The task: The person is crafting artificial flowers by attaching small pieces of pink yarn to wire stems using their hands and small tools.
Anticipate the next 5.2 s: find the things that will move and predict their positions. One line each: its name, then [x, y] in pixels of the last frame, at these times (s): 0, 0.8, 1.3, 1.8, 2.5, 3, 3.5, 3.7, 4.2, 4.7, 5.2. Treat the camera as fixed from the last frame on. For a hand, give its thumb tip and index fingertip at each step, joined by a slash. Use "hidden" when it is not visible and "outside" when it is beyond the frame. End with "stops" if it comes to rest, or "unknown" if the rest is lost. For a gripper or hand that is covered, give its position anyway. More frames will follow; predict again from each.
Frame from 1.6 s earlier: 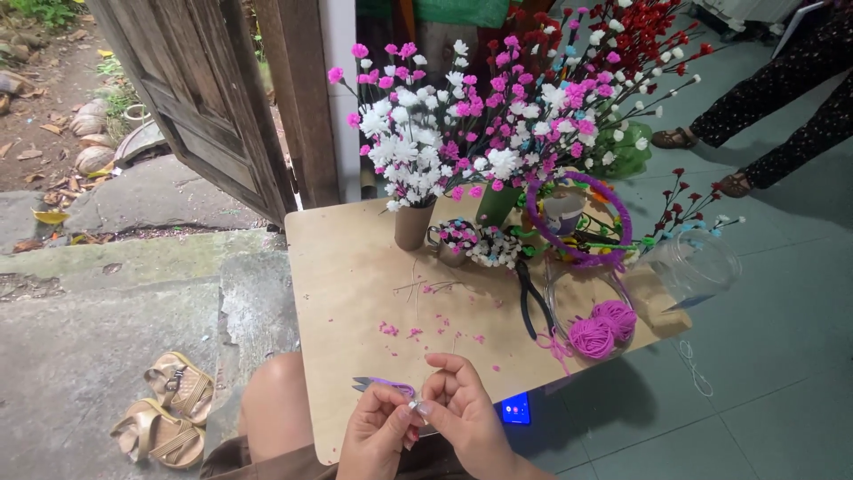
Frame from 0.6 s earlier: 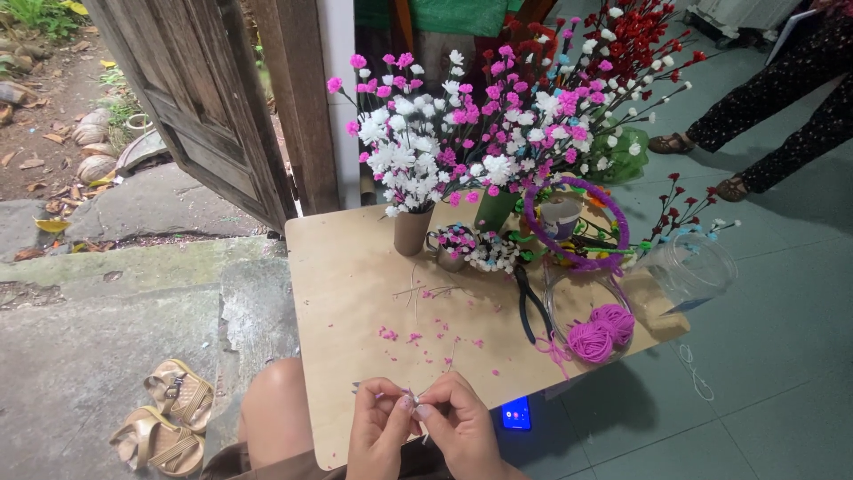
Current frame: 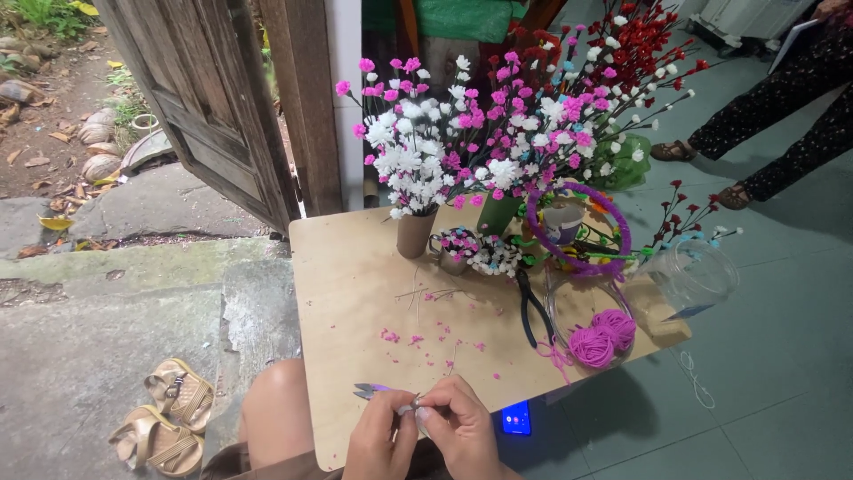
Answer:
white yarn flower on wire stem: [413, 405] [418, 403] [421, 399] [425, 406] [426, 413] [430, 417] [429, 428] [427, 426] [431, 426] [426, 438] [430, 433]
left hand: [411, 411]/[413, 406] [427, 417]/[414, 400] [416, 405]/[411, 398] [417, 412]/[418, 413] [432, 413]/[422, 415] [425, 418]/[425, 423] [441, 448]/[432, 426] [436, 415]/[423, 422] [430, 434]/[421, 440] [442, 465]/[420, 420] [418, 423]/[411, 443]
right hand: [422, 409]/[419, 410] [427, 401]/[428, 406] [424, 399]/[427, 405] [429, 408]/[427, 406] [432, 408]/[439, 413] [434, 415]/[431, 400] [435, 415]/[438, 423] [433, 412]/[436, 423] [433, 427]/[429, 412] [436, 421]/[439, 431] [430, 420]/[434, 430]

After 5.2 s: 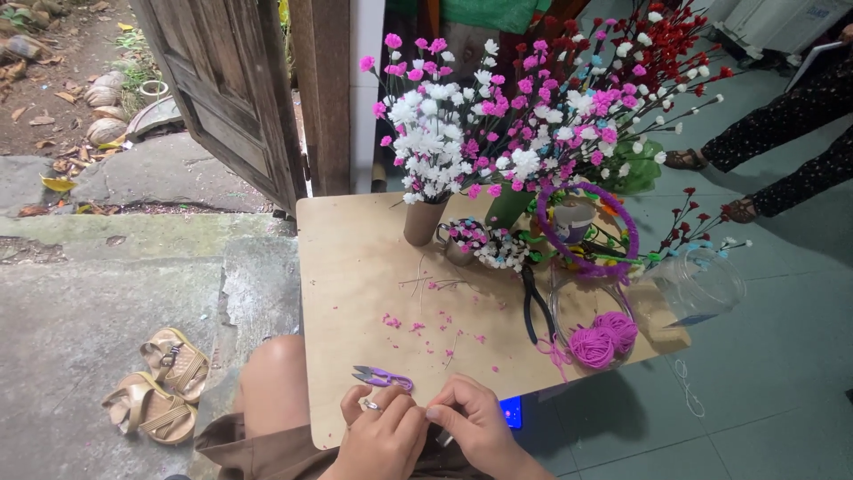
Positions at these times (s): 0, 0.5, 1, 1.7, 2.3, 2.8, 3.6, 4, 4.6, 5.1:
white yarn flower on wire stem: [428, 420] [425, 420] [428, 422] [419, 443] [422, 422] [415, 436] [417, 429] [419, 428] [419, 431] [418, 417]
left hand: [417, 409]/[409, 428] [436, 428]/[411, 419] [427, 425]/[414, 429] [428, 432]/[428, 453] [430, 434]/[417, 440] [438, 462]/[413, 415] [414, 430]/[410, 449] [422, 437]/[405, 440] [398, 427]/[398, 437] [399, 405]/[395, 422]
right hand: [429, 406]/[432, 417] [432, 401]/[446, 417] [440, 408]/[434, 425] [425, 421]/[430, 434] [429, 420]/[423, 417] [429, 419]/[438, 427] [426, 426]/[430, 433] [430, 423]/[432, 430] [425, 426]/[436, 434] [428, 412]/[440, 422]

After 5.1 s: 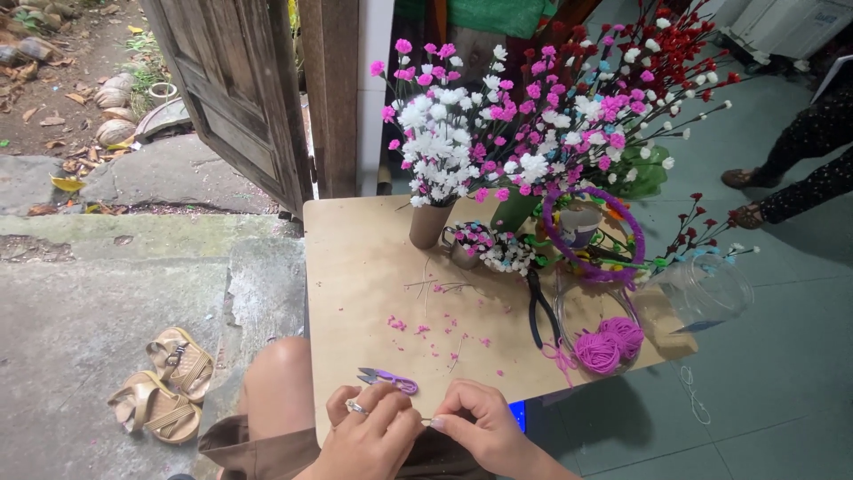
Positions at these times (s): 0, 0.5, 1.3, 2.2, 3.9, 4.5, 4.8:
white yarn flower on wire stem: [424, 421] [418, 420] hidden [428, 427] [363, 437] [412, 410] [414, 412]
brown floral tape roll: hidden hidden hidden hidden [611, 314] [583, 302] [583, 302]
left hand: [405, 409]/[400, 425] [433, 439]/[408, 396] [412, 414]/[425, 418] [415, 419]/[409, 442] [369, 456]/[363, 458] [423, 417]/[410, 418] [418, 415]/[408, 416]
right hand: [434, 416]/[445, 427] [431, 413]/[440, 425] [430, 412]/[442, 429] [433, 425]/[444, 439] [623, 280]/[600, 287] [484, 379]/[475, 387] [416, 395]/[437, 423]

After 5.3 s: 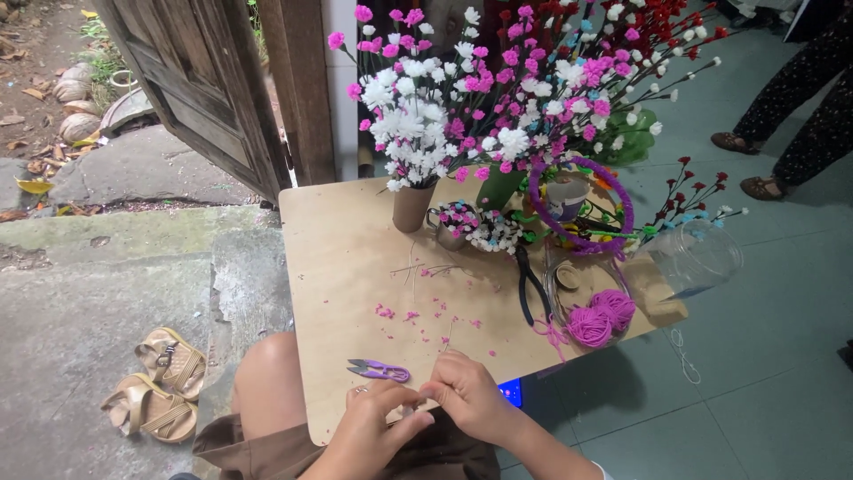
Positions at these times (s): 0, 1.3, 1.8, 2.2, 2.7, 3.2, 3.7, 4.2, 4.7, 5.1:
white yarn flower on wire stem: [411, 407] [423, 413] [426, 415] [426, 415] [418, 406] [420, 416] [427, 410] [413, 410] [401, 410] [356, 389]
left hand: [428, 420]/[426, 407] [430, 418]/[424, 416] [435, 421]/[427, 422] [436, 421]/[427, 423] [424, 415]/[418, 414] [438, 423]/[432, 420] [435, 418]/[432, 411] [437, 425]/[421, 388] [400, 426]/[406, 399] [355, 400]/[346, 382]
right hand: [424, 382]/[442, 398] [443, 392]/[445, 403] [450, 398]/[450, 408] [447, 391]/[448, 406] [466, 372]/[434, 378] [441, 406]/[445, 410] [440, 400]/[447, 405] [435, 396]/[448, 407] [419, 390]/[435, 404] [409, 363]/[415, 378]

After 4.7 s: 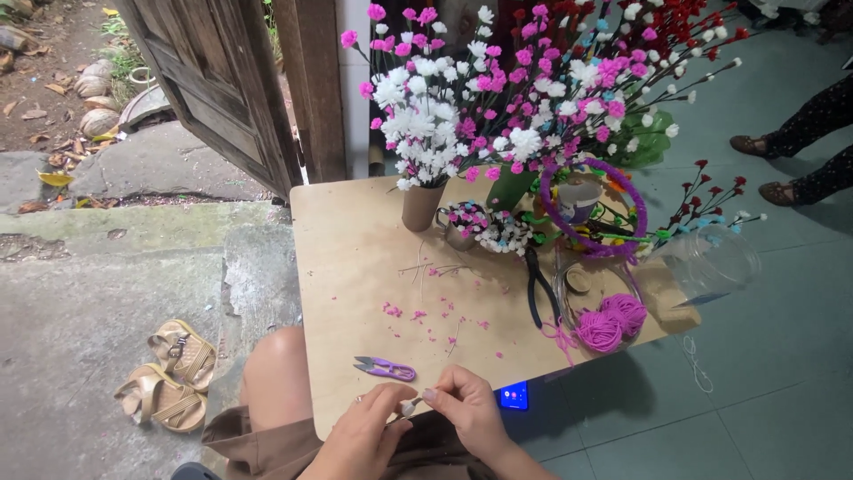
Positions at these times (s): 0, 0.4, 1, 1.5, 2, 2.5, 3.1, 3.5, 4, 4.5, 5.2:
white yarn flower on wire stem: [407, 408] [363, 385] [367, 373] [388, 367] [377, 378] [381, 384] [391, 395] [394, 394] [394, 393] [392, 399] [396, 366]
purple thread snips: [385, 368] [385, 368] [382, 370] [426, 365] [395, 383] [394, 390] [407, 396] [401, 400] [407, 397] [399, 402] [425, 387]
left hand: [406, 423]/[412, 397] [361, 396]/[353, 378] [366, 390]/[351, 362] [390, 384]/[394, 357] [377, 385]/[384, 374] [378, 392]/[388, 379] [389, 405]/[404, 392] [389, 402]/[408, 393] [389, 403]/[409, 390] [389, 403]/[403, 390] [376, 369]/[373, 345]
right hand: [426, 389]/[441, 403] [416, 361]/[422, 377] [388, 374]/[386, 374] [422, 369]/[413, 367] [397, 386]/[399, 394] [391, 394]/[399, 397] [392, 404]/[403, 400] [398, 399]/[404, 400] [402, 404]/[410, 400] [397, 397]/[407, 402] [399, 393]/[413, 402]

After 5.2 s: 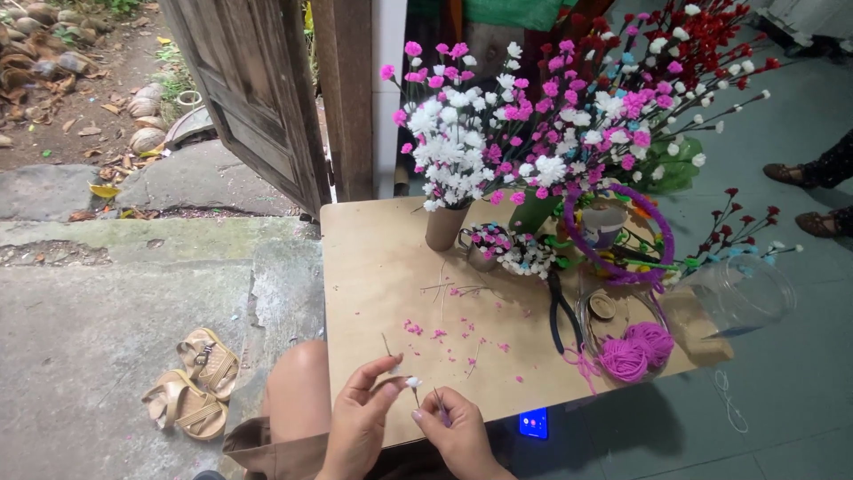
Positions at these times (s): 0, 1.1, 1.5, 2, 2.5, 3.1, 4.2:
white yarn flower on wire stem: [413, 384] [410, 393] [419, 405] [426, 412] [432, 416] [427, 394] [425, 405]
purple thread snips: [441, 408] [437, 406] [431, 415] [435, 419] [439, 424] [455, 421] [438, 411]
left hand: [394, 386]/[392, 362] [412, 399]/[413, 399] [421, 410]/[420, 413] [428, 416]/[425, 423] [436, 419]/[435, 425] [436, 405]/[433, 368] [428, 408]/[427, 410]
right hand: [416, 412]/[429, 422] [434, 422]/[432, 413] [432, 420]/[430, 421] [433, 422]/[437, 423] [442, 421]/[448, 425] [425, 417]/[446, 434] [441, 421]/[441, 414]

